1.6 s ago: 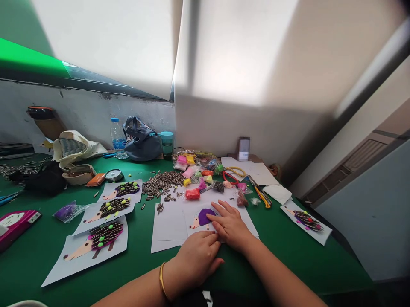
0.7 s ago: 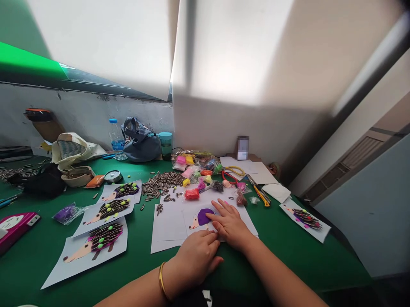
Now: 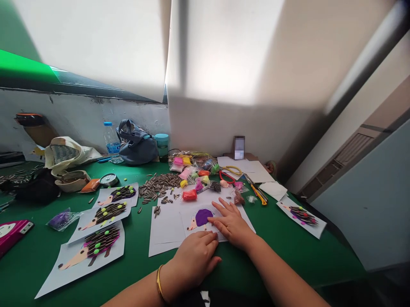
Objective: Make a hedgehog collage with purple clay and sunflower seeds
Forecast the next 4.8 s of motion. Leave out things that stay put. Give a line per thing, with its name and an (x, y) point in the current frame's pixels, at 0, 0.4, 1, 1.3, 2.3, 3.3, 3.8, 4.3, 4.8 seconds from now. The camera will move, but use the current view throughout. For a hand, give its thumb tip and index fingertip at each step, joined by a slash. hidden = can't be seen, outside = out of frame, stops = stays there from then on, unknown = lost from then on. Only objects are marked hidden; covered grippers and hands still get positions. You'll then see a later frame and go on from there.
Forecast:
right hand: (215, 221)/(208, 220) (217, 216)/(211, 215) (217, 217)/(210, 215) (215, 218)/(209, 214) (211, 218)/(205, 211) (205, 215)/(199, 216) (205, 218)/(198, 217) (204, 224)/(196, 223) (204, 220)/(197, 219)

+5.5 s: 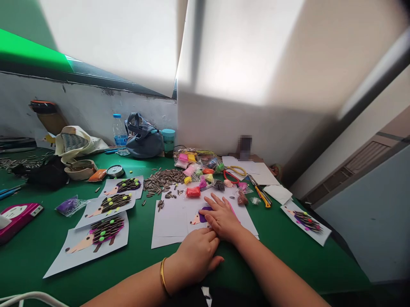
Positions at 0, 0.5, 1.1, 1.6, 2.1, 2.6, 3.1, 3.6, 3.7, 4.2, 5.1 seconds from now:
small white card with purple clay hedgehog: (203, 218) (203, 218) (203, 218) (203, 218) (203, 218) (203, 218) (209, 215) (210, 215) (211, 215) (212, 212) (209, 202)
left hand: (221, 263)/(220, 248) (220, 261)/(221, 247) (220, 261)/(221, 247) (221, 260)/(220, 247) (221, 259)/(221, 245) (220, 258)/(220, 245) (219, 250)/(223, 241) (205, 204)/(202, 205) (205, 206)/(202, 206) (206, 206)/(203, 205) (203, 200)/(202, 204)
right hand: (206, 215)/(199, 213) (208, 212)/(201, 209) (209, 211)/(202, 208) (211, 209)/(205, 208) (213, 209)/(207, 209) (217, 208)/(211, 204) (221, 205)/(218, 205) (222, 202)/(219, 203) (223, 201)/(220, 202) (223, 199)/(220, 200) (221, 197)/(218, 197)

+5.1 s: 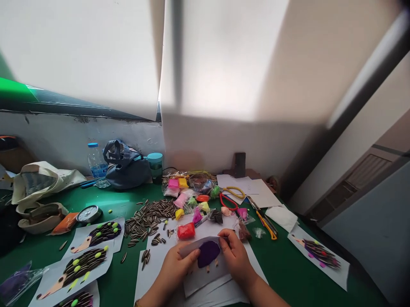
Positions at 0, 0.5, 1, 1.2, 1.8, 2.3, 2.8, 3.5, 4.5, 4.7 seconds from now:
small white card with purple clay hedgehog: (206, 259) (206, 259) (205, 259) (204, 261) (202, 267) (200, 270) (202, 271) (199, 271) (199, 276) (200, 279)
left hand: (200, 249)/(199, 250) (200, 245)/(198, 247) (203, 249)/(201, 242) (202, 247)/(202, 244) (189, 238)/(194, 243) (201, 255)/(196, 261) (203, 254)/(199, 260) (201, 258)/(197, 261) (203, 252)/(197, 261) (202, 257)/(196, 263)
right hand: (222, 238)/(217, 237) (223, 240)/(218, 238) (220, 246)/(216, 234) (221, 246)/(216, 235) (218, 250)/(214, 236) (216, 252)/(211, 239) (213, 254)/(210, 234) (207, 257)/(206, 254) (206, 262)/(205, 262) (205, 265)/(203, 261)

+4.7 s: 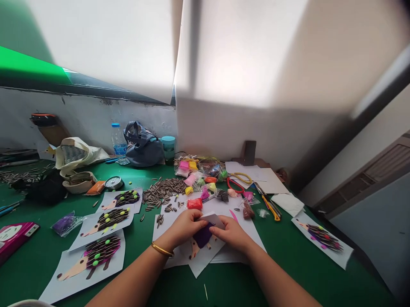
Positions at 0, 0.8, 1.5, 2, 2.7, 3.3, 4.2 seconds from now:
small white card with purple clay hedgehog: (204, 240) (206, 244) (207, 242) (206, 235) (214, 214) (210, 229) (210, 230)
left hand: (207, 223)/(202, 228) (211, 225)/(205, 230) (208, 229)/(201, 232) (208, 214)/(206, 221) (208, 216)/(206, 208) (221, 275)/(223, 260) (223, 282)/(223, 264)
right hand: (210, 229)/(208, 227) (210, 227)/(210, 230) (211, 224)/(209, 223) (211, 226)/(210, 223) (224, 209)/(222, 203) (224, 220)/(222, 207) (213, 226)/(212, 210)

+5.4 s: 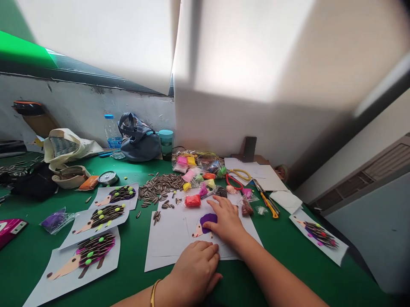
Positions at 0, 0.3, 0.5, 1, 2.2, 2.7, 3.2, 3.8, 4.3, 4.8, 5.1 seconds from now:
left hand: (221, 276)/(221, 261) (218, 269)/(213, 267) (218, 266)/(217, 254) (224, 290)/(221, 262) (225, 286)/(220, 262) stops
right hand: (206, 221)/(208, 202) (221, 214)/(216, 211) (221, 216)/(215, 213) (213, 237)/(206, 228) (213, 229)/(207, 220) (216, 225)/(208, 217) (215, 226)/(208, 218) (221, 220)/(213, 213) (221, 221)/(213, 217) (223, 222)/(215, 218) (225, 222)/(217, 219)

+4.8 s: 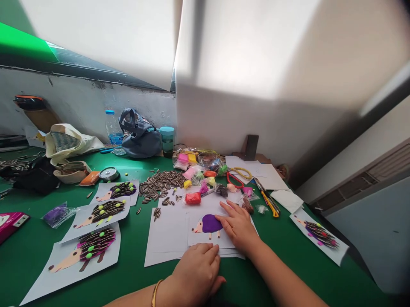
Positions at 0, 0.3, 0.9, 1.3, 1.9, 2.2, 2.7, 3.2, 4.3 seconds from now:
right hand: (222, 220)/(214, 216) (225, 220)/(216, 217) (227, 230)/(217, 221) (226, 238)/(217, 229) (222, 239)/(214, 232) (220, 241)/(212, 234) (217, 243)/(208, 234) (212, 238)/(205, 230) (210, 226)/(202, 219)

